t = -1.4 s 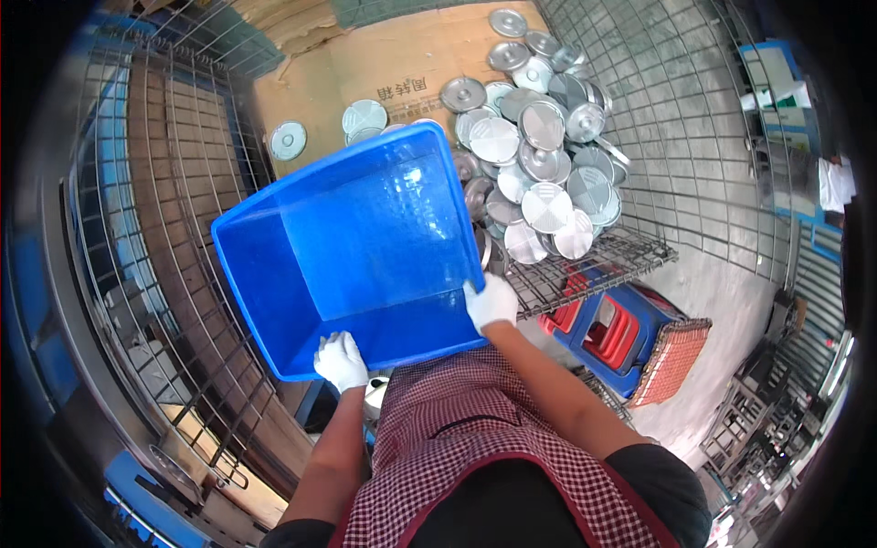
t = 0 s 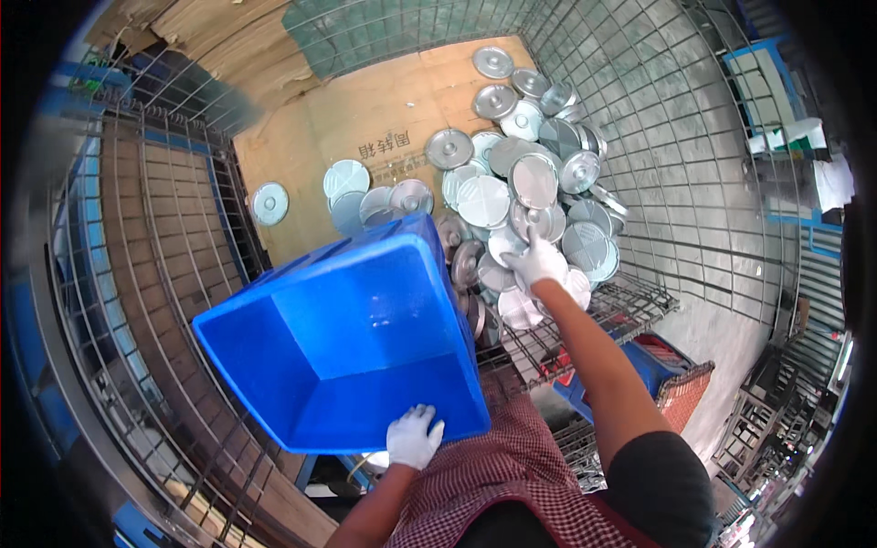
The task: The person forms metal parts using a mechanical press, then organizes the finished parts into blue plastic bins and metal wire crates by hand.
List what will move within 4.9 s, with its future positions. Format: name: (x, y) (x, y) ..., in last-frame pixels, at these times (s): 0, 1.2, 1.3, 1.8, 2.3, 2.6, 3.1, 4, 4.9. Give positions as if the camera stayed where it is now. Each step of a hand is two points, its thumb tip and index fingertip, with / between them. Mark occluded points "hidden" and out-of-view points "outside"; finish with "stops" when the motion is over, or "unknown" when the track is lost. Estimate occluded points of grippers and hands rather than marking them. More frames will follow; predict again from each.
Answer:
blue plastic bin: (349, 342) (371, 348) (369, 349) (359, 347) (355, 339) (355, 344) (368, 350) (378, 347) (342, 327)
pair of round metal lids: (536, 219) (398, 170) (351, 205) (287, 241) stops
small stack of round metal lids: hidden hidden hidden (457, 187) (472, 201) (450, 190) (473, 180) (301, 225) (300, 244)
left hand: (441, 425)/(431, 410) (450, 427)/(440, 413) (449, 428)/(439, 415) (442, 428)/(433, 415) (439, 426)/(432, 413) (438, 428)/(431, 415) (443, 427)/(436, 415) (460, 427)/(452, 415) (453, 423)/(449, 410)
right hand: (505, 260)/(531, 227) (397, 159)/(397, 133) (350, 195)/(349, 172) (472, 189)/(484, 152) (484, 194)/(515, 188) (461, 189)/(507, 181) (486, 186)/(488, 190) (310, 220)/(310, 198) (341, 241)/(349, 233)

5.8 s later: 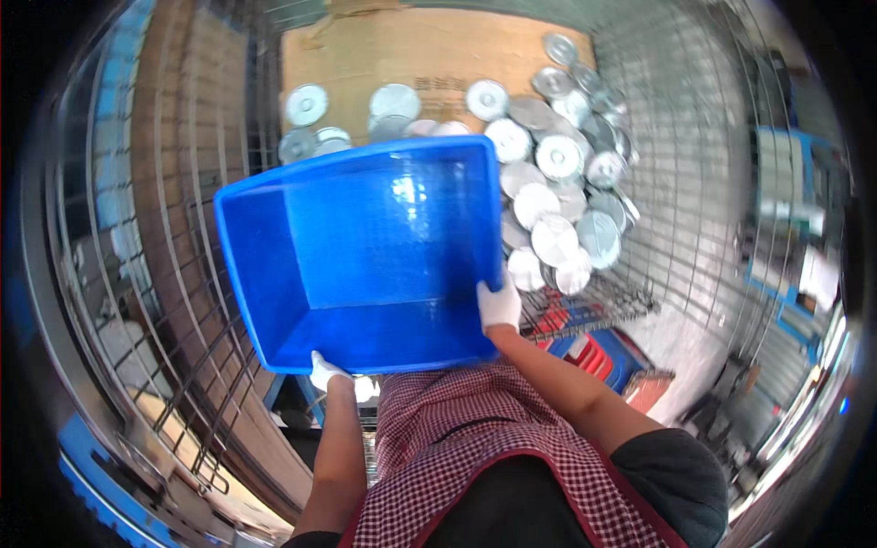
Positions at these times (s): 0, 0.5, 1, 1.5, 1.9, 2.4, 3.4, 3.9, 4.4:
blue plastic bin: (367, 258) (364, 243) (380, 244) (391, 224) (382, 221) (380, 220) (393, 215) (376, 250) (373, 266)
round metal lid: hidden hidden (481, 243) (481, 243) (475, 252) (470, 265) (541, 291) (576, 276) hidden
left hand: (315, 344)/(315, 343) (301, 344)/(300, 349) (394, 349)/(394, 342) (367, 356)/(380, 336) (348, 340)/(362, 324) (343, 337)/(352, 321) (368, 338)/(381, 318) (411, 360)/(419, 340) (428, 368)/(424, 344)
right hand: (484, 281)/(498, 264) (464, 284)/(486, 263) (479, 269)/(488, 263) (457, 255)/(438, 268) (438, 269)/(435, 278) (418, 277)/(421, 283) (521, 285)/(520, 280) (575, 283)/(586, 257) (491, 276)/(510, 250)

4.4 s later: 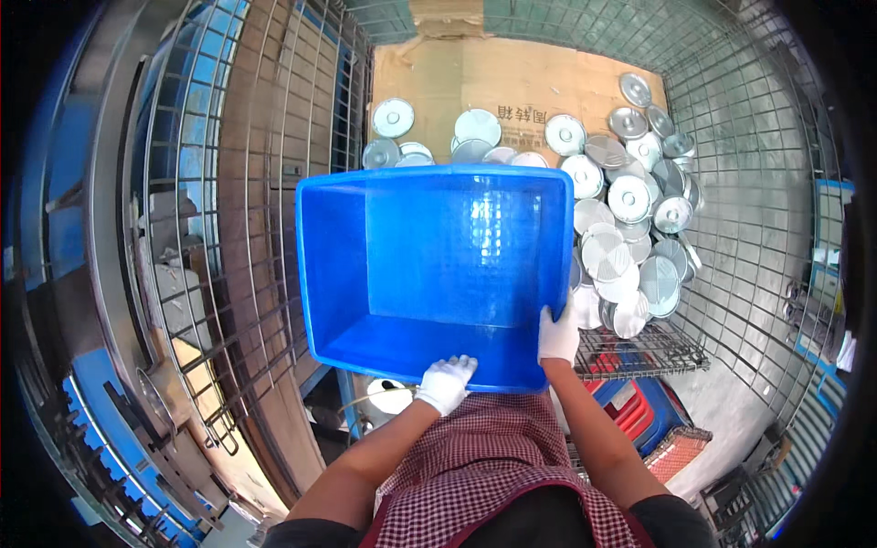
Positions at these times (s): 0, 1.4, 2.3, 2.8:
blue plastic bin: (436, 274) (550, 282) stops
left hand: (471, 384)/(472, 360) (589, 360)/(593, 358) (654, 413)/(644, 401) (621, 546)/(606, 545)
right hand: (550, 301)/(571, 278) (606, 394)/(575, 374) (612, 493)/(622, 475) (600, 531)/(601, 519)

